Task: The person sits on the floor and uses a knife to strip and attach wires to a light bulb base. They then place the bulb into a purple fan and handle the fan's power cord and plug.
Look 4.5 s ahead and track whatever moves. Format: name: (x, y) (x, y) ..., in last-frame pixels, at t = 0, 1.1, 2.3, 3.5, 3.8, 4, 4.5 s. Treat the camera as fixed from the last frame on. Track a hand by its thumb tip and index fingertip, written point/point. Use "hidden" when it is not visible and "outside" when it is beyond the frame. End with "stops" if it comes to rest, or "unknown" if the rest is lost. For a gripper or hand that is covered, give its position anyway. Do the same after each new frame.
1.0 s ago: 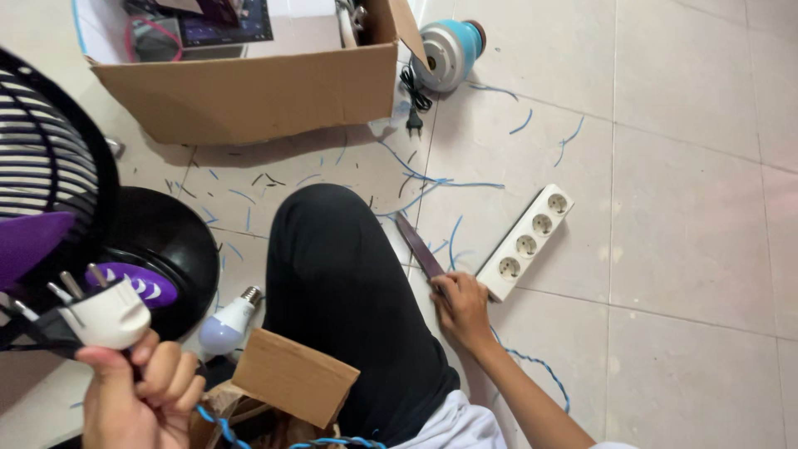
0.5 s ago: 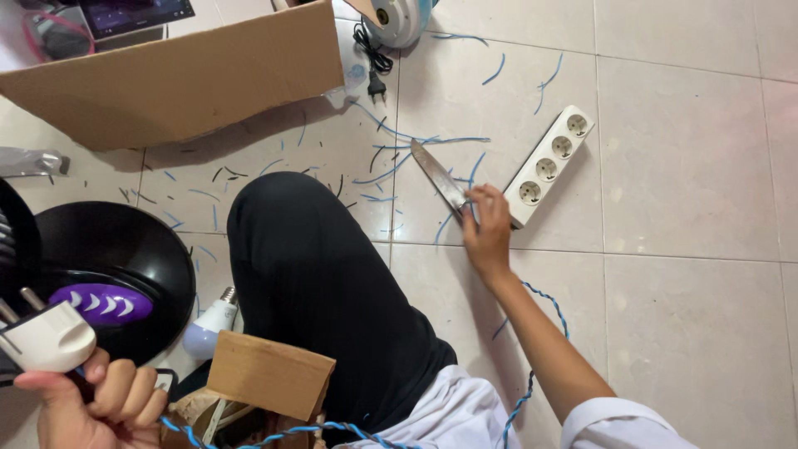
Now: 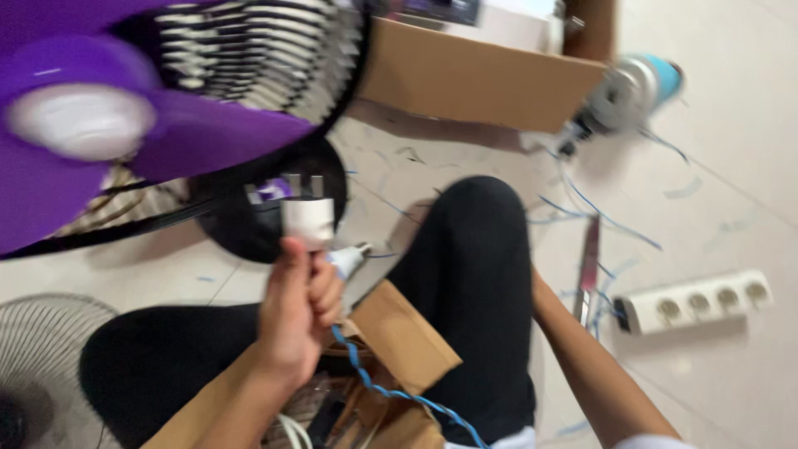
white plug with blue twisted cord: (308, 220) (320, 229) (198, 183) (133, 227) (119, 240) (85, 265) (60, 269)
black fan power plug: (268, 217) (283, 224) (105, 173) (133, 239) (87, 253) (60, 260) outside
black-handled screwdriver: hidden hidden (269, 212) (179, 262) (174, 282) (146, 303) (207, 308)
left hand: (287, 239)/(319, 267) (302, 256)/(341, 277) (113, 235)/(174, 182) (167, 254)/(196, 241) (111, 262)/(136, 216) (90, 280)/(115, 228) outside/(63, 239)
right hand: (471, 238)/(468, 218) (500, 243)/(498, 264) (231, 211)/(276, 211) (115, 276)/(171, 251) (92, 295)/(149, 271) (68, 319)/(119, 295) (159, 321)/(188, 311)

